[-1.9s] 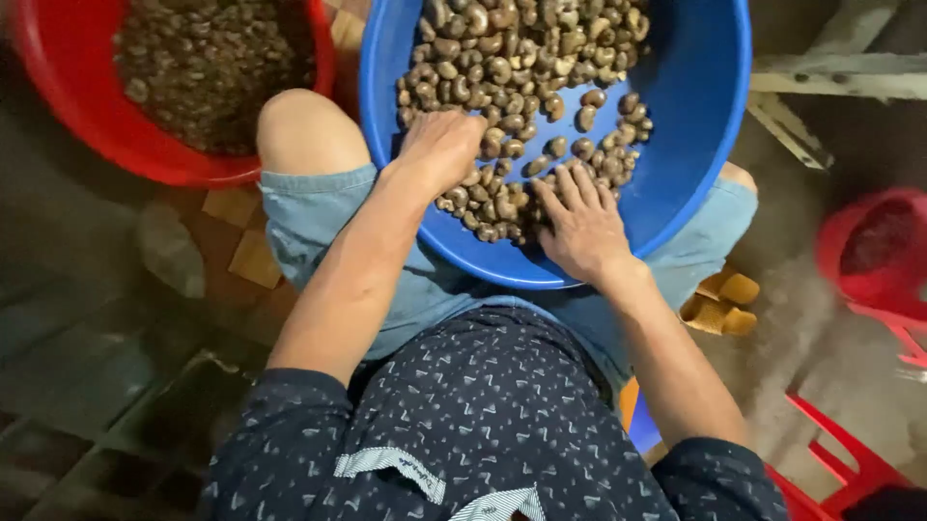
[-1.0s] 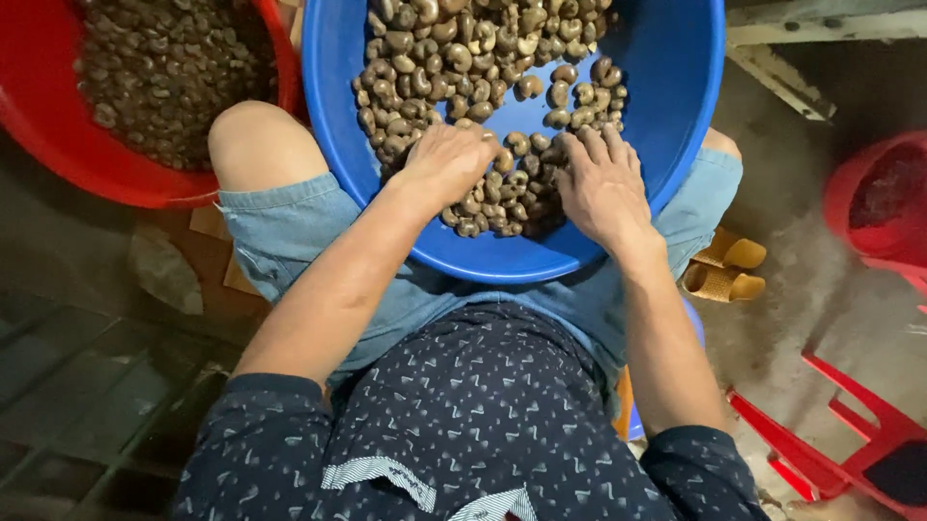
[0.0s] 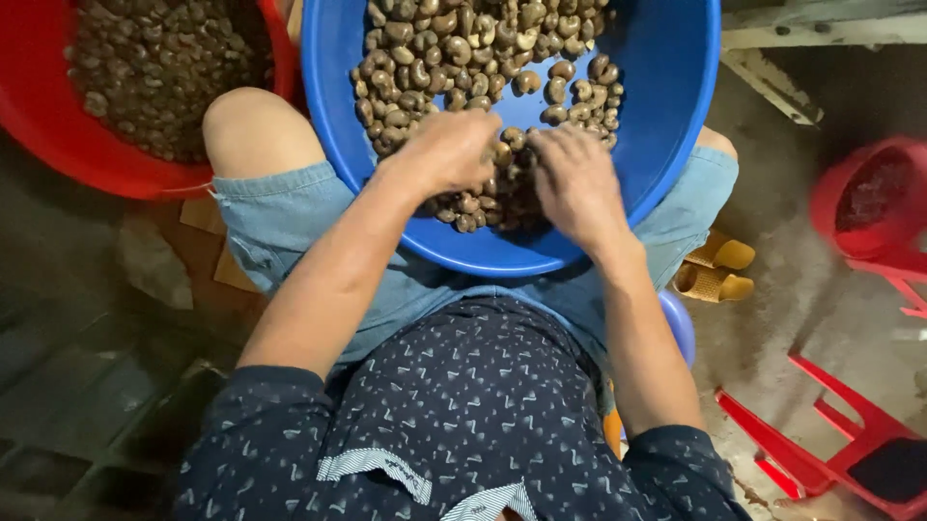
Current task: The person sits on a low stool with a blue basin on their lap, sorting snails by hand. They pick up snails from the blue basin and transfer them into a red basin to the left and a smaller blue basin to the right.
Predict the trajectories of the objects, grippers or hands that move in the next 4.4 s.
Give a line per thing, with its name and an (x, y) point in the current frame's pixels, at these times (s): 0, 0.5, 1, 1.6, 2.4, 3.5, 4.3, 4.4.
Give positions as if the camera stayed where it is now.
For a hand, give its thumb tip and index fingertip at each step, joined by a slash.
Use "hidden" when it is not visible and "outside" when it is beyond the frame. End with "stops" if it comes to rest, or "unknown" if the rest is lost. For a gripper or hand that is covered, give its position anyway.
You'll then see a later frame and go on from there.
left hand: (479, 168)/(484, 142) (488, 109)/(512, 87) (478, 89)/(492, 80) (413, 156)/(399, 155) (458, 167)/(456, 149) (421, 92)/(426, 129) (443, 115)/(449, 104) (442, 118)/(451, 106)
right hand: (537, 170)/(531, 136) (501, 201)/(507, 183) (479, 169)/(469, 151) (467, 157)/(443, 111) (522, 165)/(532, 116) (491, 134)/(496, 127) (481, 132)/(487, 120) (479, 134)/(490, 119)

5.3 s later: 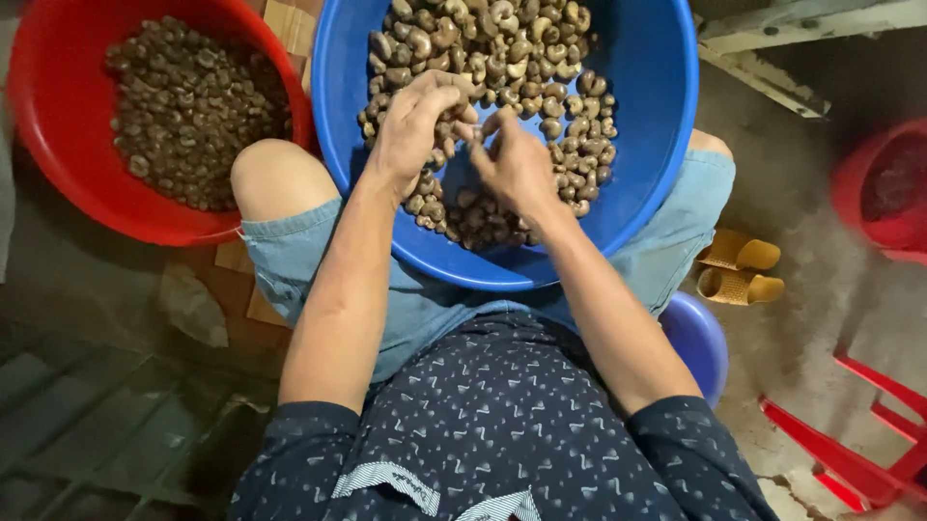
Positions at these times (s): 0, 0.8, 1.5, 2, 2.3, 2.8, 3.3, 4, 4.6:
handful of brown snail-like nuts: (450, 119) (424, 102) (435, 122) (401, 116) (423, 128) (447, 174) (440, 169) hidden hidden
left hand: (451, 93)/(470, 91) (403, 56)/(429, 72) (439, 75)/(449, 104) (396, 64)/(399, 79) (428, 94)/(433, 95) (475, 191)/(473, 185) (455, 182)/(463, 180) (433, 185)/(432, 188) (432, 196)/(429, 192)
right hand: (473, 142)/(489, 135) (466, 177)/(449, 150) (458, 138)/(445, 90) (423, 217)/(414, 191) (484, 181)/(466, 162) (539, 183)/(543, 185) (475, 186)/(453, 139) (497, 190)/(497, 192) (459, 234)/(469, 228)

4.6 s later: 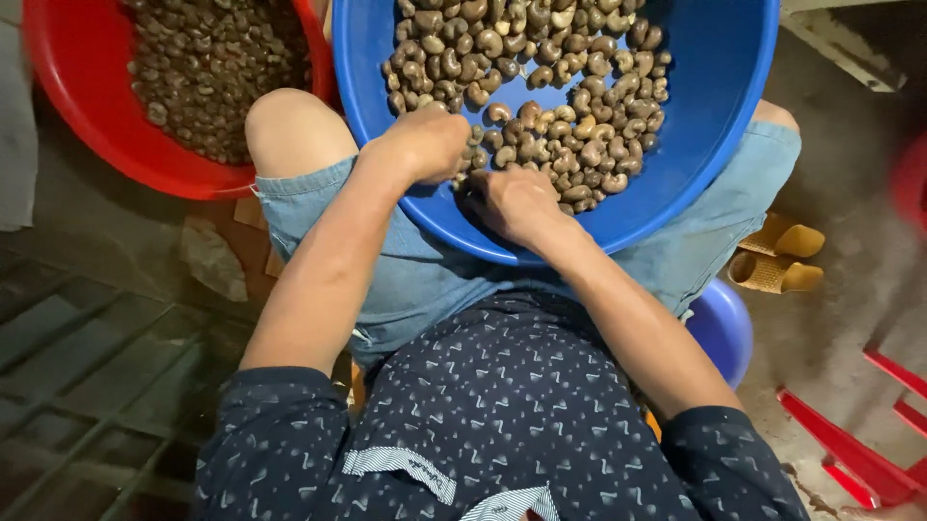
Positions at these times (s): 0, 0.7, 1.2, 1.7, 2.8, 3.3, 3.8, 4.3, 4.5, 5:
handful of brown snail-like nuts: hidden (461, 99) (456, 100) (456, 98) (462, 72) (492, 88) (534, 114) (831, 271) (769, 331) hidden
left hand: (450, 163)/(446, 158) (454, 114)/(439, 113) (440, 100)/(448, 92) (439, 99)/(440, 101) (465, 75)/(456, 76) (495, 92)/(507, 74) (509, 101)/(533, 82) (473, 186)/(484, 162) (463, 183)/(483, 172) (461, 175)/(468, 168)
right hand: (477, 205)/(488, 199) (469, 194)/(473, 161) (494, 108)/(503, 134) (479, 150)/(493, 110) (501, 115)/(491, 111) (513, 64)/(465, 87) (548, 66)/(515, 88) (886, 252)/(847, 240) (802, 324)/(784, 319) (685, 360)/(686, 365)

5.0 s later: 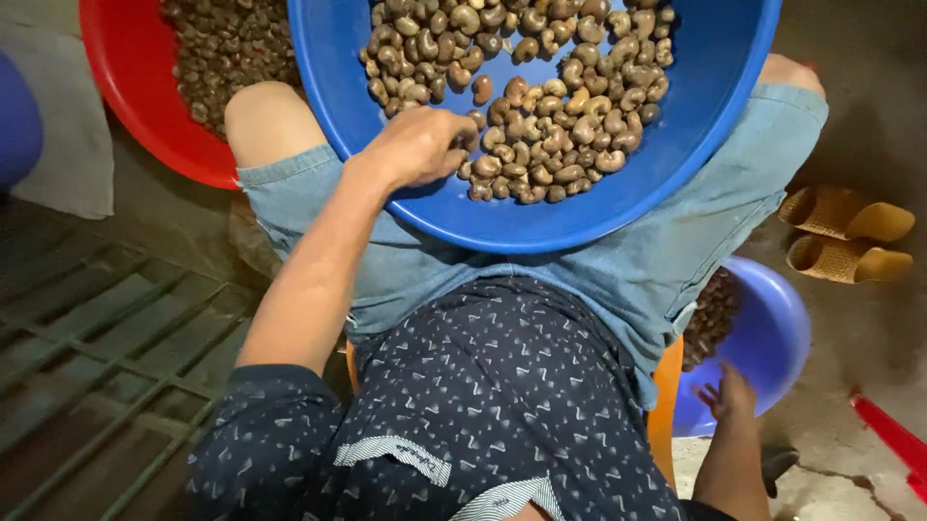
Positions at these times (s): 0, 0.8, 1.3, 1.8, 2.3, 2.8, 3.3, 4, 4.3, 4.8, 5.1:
left hand: (453, 161)/(461, 154) (435, 125)/(455, 114) (456, 142)/(459, 139) (438, 133)/(451, 134) (459, 171)/(458, 167) (463, 176)/(459, 177) (474, 169)/(478, 159) (476, 158)/(482, 165) (466, 153)/(471, 154) (467, 164)/(466, 169) (494, 166)/(482, 155)
right hand: (723, 358)/(726, 363) (472, 192)/(470, 168) (549, 197)/(545, 175) (507, 168)/(495, 148) (490, 203)/(511, 188) (513, 186)/(522, 175) (531, 192)/(535, 193) (540, 190)/(545, 171) (526, 190)/(529, 184) (521, 203)/(532, 195) (511, 209)/(533, 201)

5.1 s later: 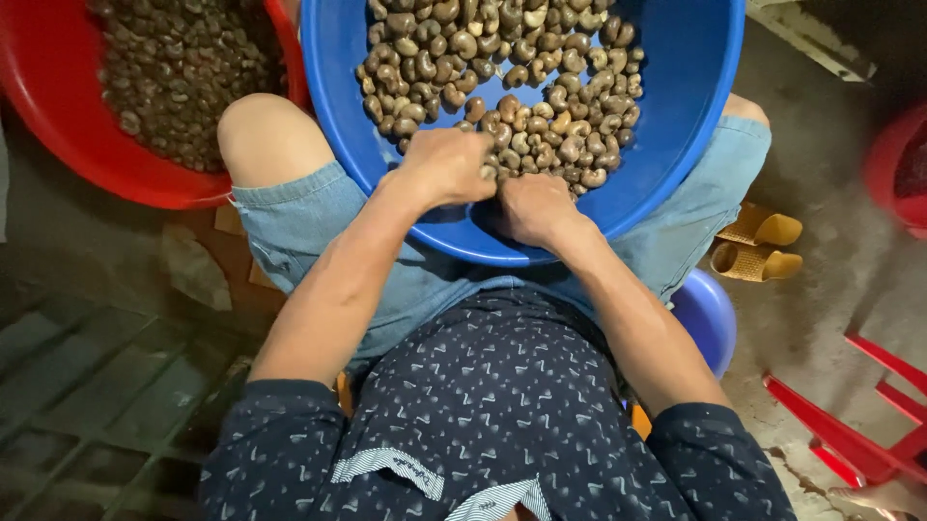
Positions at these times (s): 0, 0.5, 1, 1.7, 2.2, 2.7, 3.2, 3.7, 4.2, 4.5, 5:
handful of brown snail-like nuts: hidden (446, 105) (385, 67) hidden hidden hidden hidden hidden hidden hidden hidden
left hand: (491, 178)/(474, 167) (451, 51)/(474, 73) (374, 1)/(392, 39) (391, 85)/(391, 89) (390, 84)/(396, 85) (421, 120)/(414, 130) (419, 145)/(423, 150) (434, 168)/(435, 169) (399, 99)/(404, 113) (409, 62)/(409, 69) (410, 16)/outside
right hand: (501, 220)/(519, 212) (515, 175)/(521, 175) (458, 163)/(428, 123) (450, 193)/(423, 160) (505, 168)/(489, 154) (467, 145)/(462, 128) (480, 168)/(478, 151) (490, 164)/(494, 151) (487, 152)/(493, 137) (496, 146)/(490, 120) (428, 150)/(417, 88)

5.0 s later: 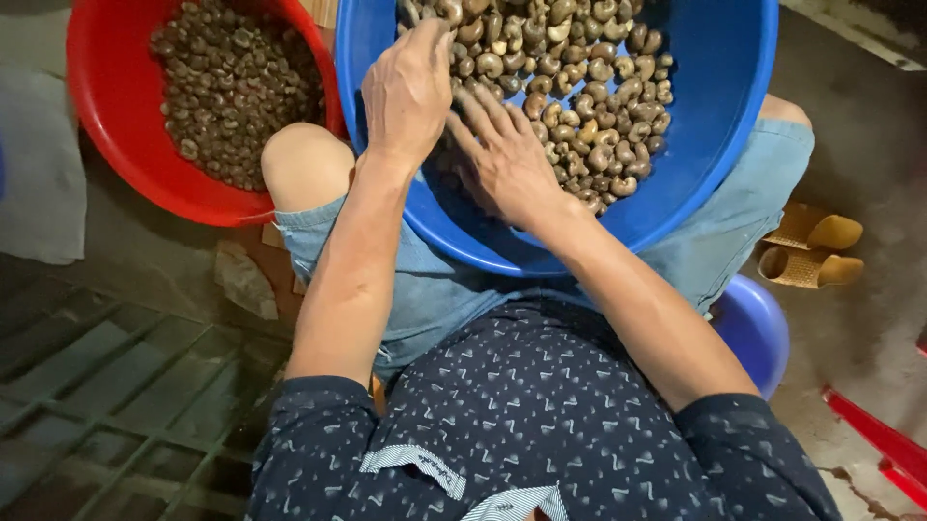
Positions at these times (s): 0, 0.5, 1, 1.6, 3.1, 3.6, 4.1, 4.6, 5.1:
left hand: (443, 41)/(443, 26) (441, 132)/(441, 135) (438, 123)/(448, 123) (440, 108)/(452, 92) (449, 71)/(446, 61) (479, 56)/(473, 107) (479, 83)/(492, 47) (484, 78)/(495, 62) (509, 50)/(496, 115)
right hand: (461, 164)/(451, 106) (488, 202)/(478, 162) (508, 145)/(495, 129) (494, 122)/(505, 109) (512, 81)/(510, 73) (623, 57)/(585, 84) (531, 69)/(530, 27) (575, 142)/(561, 110) (554, 72)/(544, 39)

